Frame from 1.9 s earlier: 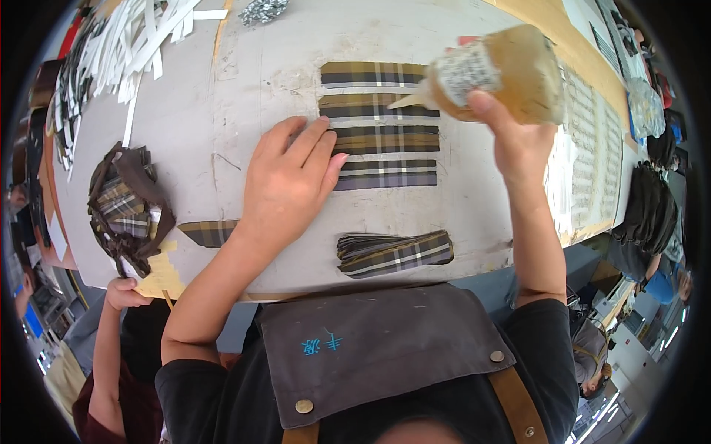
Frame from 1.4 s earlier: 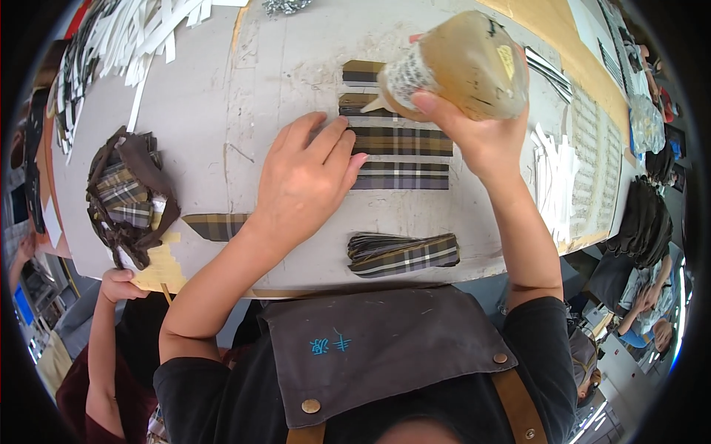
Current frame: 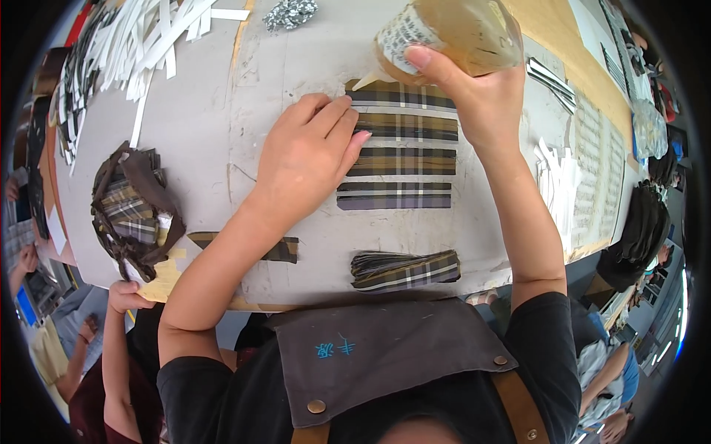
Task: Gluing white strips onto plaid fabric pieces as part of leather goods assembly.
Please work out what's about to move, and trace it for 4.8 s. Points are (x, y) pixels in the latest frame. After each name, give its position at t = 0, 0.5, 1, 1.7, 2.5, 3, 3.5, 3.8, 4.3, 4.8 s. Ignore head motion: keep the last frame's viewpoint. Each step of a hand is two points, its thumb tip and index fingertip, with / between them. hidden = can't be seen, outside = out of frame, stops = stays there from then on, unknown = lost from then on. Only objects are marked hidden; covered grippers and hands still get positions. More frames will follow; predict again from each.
glue squeeze bottle: (448, 40) (486, 49) (552, 84) (465, 50) (605, 130) (581, 206) (587, 218) stops
white strip: hidden hidden hidden hidden hidden hidden (537, 137) (488, 179) (432, 243) (411, 226)
left hand: (355, 136)/(354, 114) (353, 135)/(352, 115) (352, 134)/(348, 114) (356, 139)/(349, 118) (348, 133)/(349, 115) (334, 146)/(334, 127) (363, 176)/(367, 155) (404, 199)/(418, 184) (401, 254)/(418, 241) (363, 230)/(361, 225)
right hand: (400, 59)/outside (447, 61)/(483, 23) (516, 85)/(547, 56) (421, 71)/(472, 16) (610, 124)/(606, 101) (573, 205)/(591, 198) (556, 158)/(561, 155) (519, 181)/(515, 180) (458, 222)/(454, 228) (450, 231)/(453, 222)

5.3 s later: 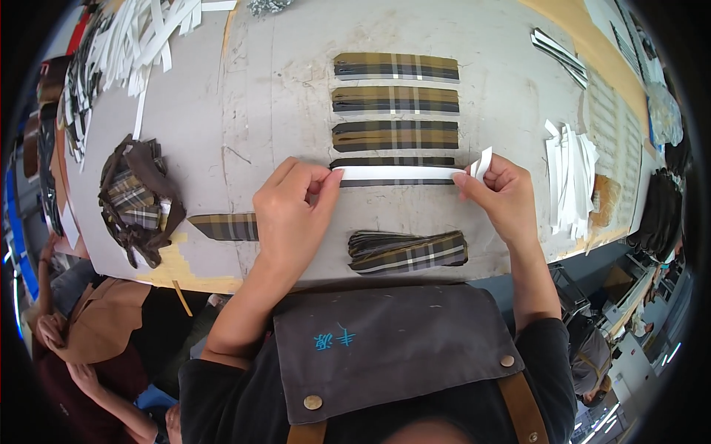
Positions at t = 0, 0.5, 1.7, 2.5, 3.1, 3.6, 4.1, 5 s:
white strip: hidden hidden hidden (405, 191) (398, 137) stops
left hand: (335, 173)/(325, 179) (334, 173)/(322, 179) (326, 173)/(319, 169) (357, 186)/(357, 176) (336, 141)/(330, 122) (334, 141)/(325, 118) (358, 145)/(347, 133) (339, 125)/(346, 118)
right hand: (455, 178)/(459, 180) (454, 170)/(458, 172) (460, 168)/(469, 165) (435, 200)/(442, 189) (452, 141)/(462, 131) (446, 140)/(456, 126) (445, 152)/(452, 134) (460, 123)/(453, 118)

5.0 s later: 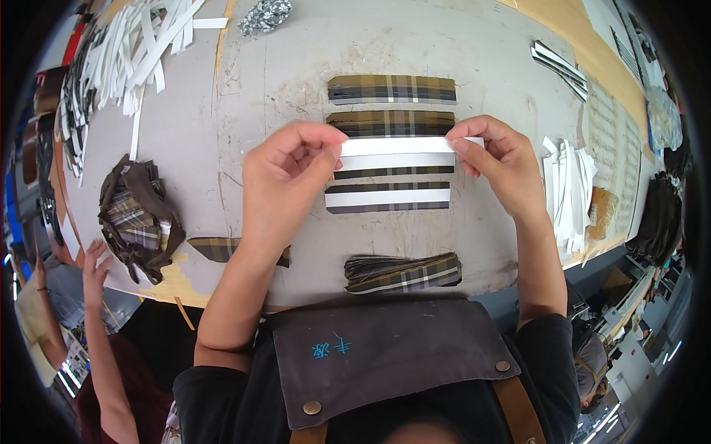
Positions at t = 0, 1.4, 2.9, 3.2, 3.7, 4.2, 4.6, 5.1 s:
white strip: (396, 145) (390, 123) stops
white strip: (474, 142) hidden (479, 177) (453, 163) (393, 93) stops
left hand: (333, 149)/(340, 142) (327, 127)/(314, 134) (419, 175)/(414, 167) (422, 167)/(418, 165) (327, 93)/(319, 100) (329, 95)/(318, 101) (327, 94)/(314, 101) (317, 81)/(307, 60)
right hand: (455, 144)/(448, 138) (445, 123)/(457, 135) (465, 178)/(461, 163) (439, 169)/(431, 152) (455, 100)/(457, 105) (453, 95)/(461, 104) (449, 94)/(457, 101) (472, 84)/(477, 61)

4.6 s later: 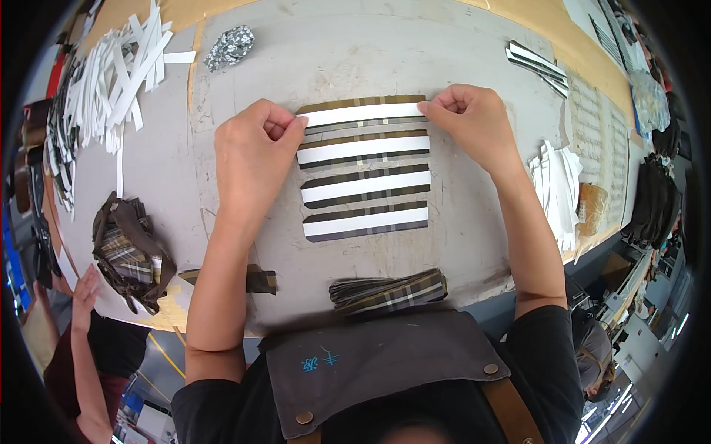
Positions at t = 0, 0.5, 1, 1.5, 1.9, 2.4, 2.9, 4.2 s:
left hand: (300, 120)/(288, 128) (286, 111)/(276, 89) (344, 167)/(330, 113) (290, 193)/(260, 138) (294, 218)/(291, 196) (308, 214)/(304, 199) (308, 184)/(298, 182) (352, 273)/(344, 259)
right hand: (423, 107)/(433, 113) (446, 96)/(450, 71) (362, 160)/(364, 105) (375, 194)/(369, 140) (458, 180)/(455, 162) (428, 203)/(424, 195) (363, 228)/(353, 199) (532, 61)/(535, 40)

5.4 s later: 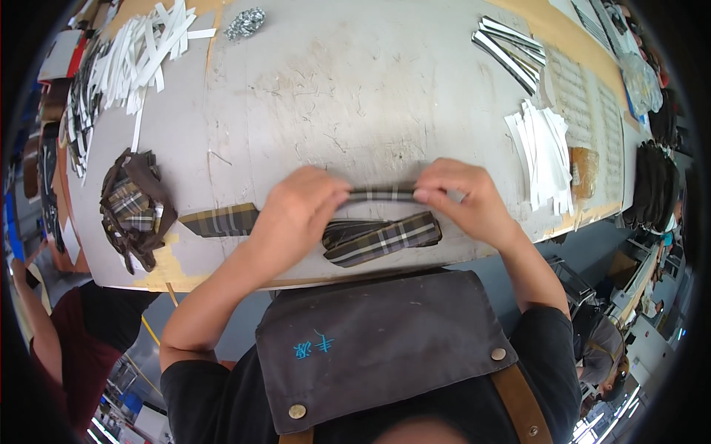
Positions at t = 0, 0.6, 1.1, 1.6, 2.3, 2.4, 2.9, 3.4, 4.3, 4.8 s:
plaid fabric piece: (381, 192) (345, 74) stops
plaid fabric piece: hidden hidden (381, 243) (355, 104) (349, 100) stops
plaid fabric piece: hidden hidden hidden hidden (379, 243) (379, 244) (377, 244) (359, 130) (352, 125) (352, 125)
plaid fabric piece: hidden hidden hidden hidden hidden hidden hidden hidden (377, 219) (365, 158)
plaid fabric piece: hidden hidden hidden hidden hidden hidden hidden hidden (377, 239) (370, 190)
left hand: (344, 206)/(350, 192) (325, 123)/(318, 111) (359, 252)/(355, 244) (321, 107)/(318, 92) (362, 266)/(354, 247) (362, 264)/(356, 249) (356, 248)/(354, 240) (327, 126)/(323, 117) (353, 233)/(357, 223) (332, 157)/(332, 151)
right hand: (417, 205)/(418, 191) (433, 104)/(420, 93) (402, 244)/(393, 226) (398, 104)/(395, 93) (400, 249)/(392, 229) (400, 247)/(392, 229) (400, 246)/(395, 227) (398, 129)/(396, 121) (404, 226)/(399, 208) (402, 159)/(404, 145)

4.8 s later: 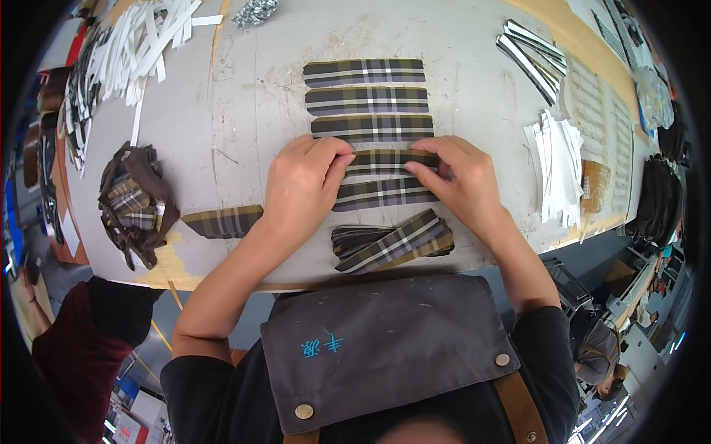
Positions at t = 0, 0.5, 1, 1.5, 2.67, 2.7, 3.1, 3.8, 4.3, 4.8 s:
glue squeeze bottle: (595, 186) (595, 186) (595, 186) (595, 186) (598, 139) (582, 138) (441, 142) (424, 160) (424, 151) (502, 152)
plaid fabric piece: (383, 194) (383, 194) (374, 193) (375, 181) stops
left hand: (345, 157)/(344, 151) (340, 155)/(336, 140) (336, 195)/(324, 188) (363, 129)/(352, 77) (408, 247)/(399, 203) (408, 247)/(398, 203) (414, 253)/(402, 207) (414, 254)/(404, 207) (413, 253)/(402, 210) (407, 255)/(398, 208)
right hand: (417, 163)/(420, 149) (431, 161)/(433, 146) (411, 200)/(408, 191) (377, 116)/(380, 67) (638, 174)/(621, 122) (626, 168)/(600, 107) (393, 198)/(440, 107) (367, 226)/(418, 106) (364, 210)/(426, 109) (458, 186)/(518, 125)

